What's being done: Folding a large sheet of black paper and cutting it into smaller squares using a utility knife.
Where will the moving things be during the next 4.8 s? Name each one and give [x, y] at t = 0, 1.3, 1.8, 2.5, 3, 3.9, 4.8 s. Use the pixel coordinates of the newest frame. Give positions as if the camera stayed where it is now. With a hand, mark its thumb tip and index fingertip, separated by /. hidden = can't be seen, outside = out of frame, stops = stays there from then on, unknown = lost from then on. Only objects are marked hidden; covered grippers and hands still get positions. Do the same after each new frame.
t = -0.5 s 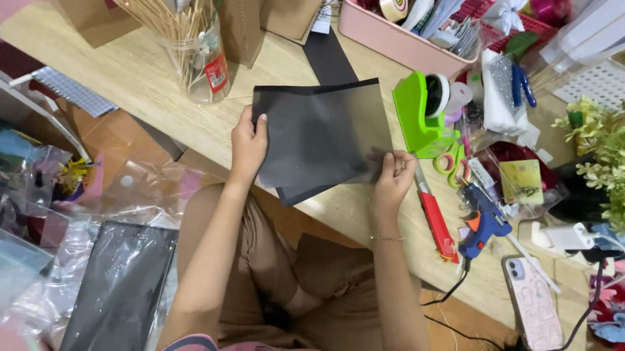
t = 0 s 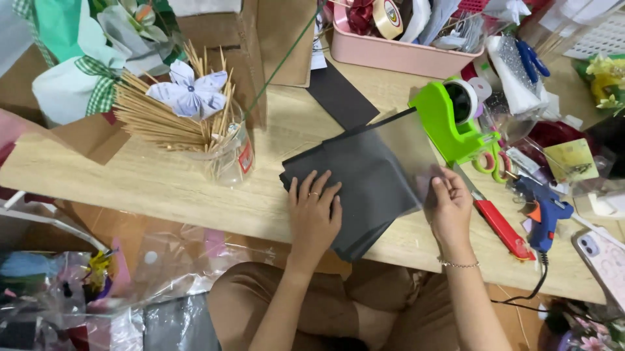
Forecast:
translucent black paper sheet: [371, 175] [416, 170] [391, 202] [385, 195] stops
left hand: [337, 197]/[341, 185] [336, 208]/[316, 177] [392, 265]/[379, 221] [377, 205]/[370, 207] [368, 184]/[363, 188] [360, 185]/[358, 188] [366, 189]/[370, 189]
right hand: [437, 178]/[439, 168] [451, 173]/[443, 168] [404, 240]/[398, 236] [432, 236]/[430, 219] [423, 250]/[418, 236] [438, 245]/[427, 241] [440, 260]/[424, 247]

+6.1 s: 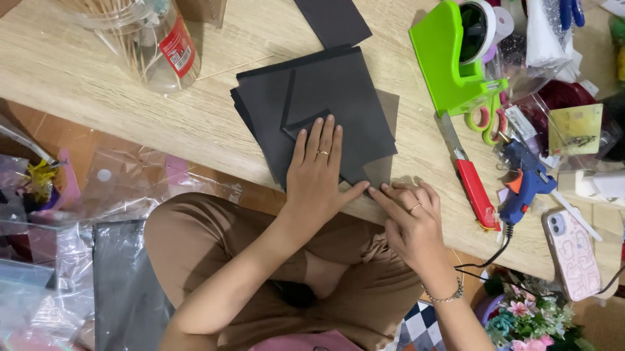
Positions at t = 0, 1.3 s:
left hand: [368, 183]/[339, 128] [377, 200]/[330, 131]
right hand: [393, 211]/[370, 189] [507, 86]/[504, 79]

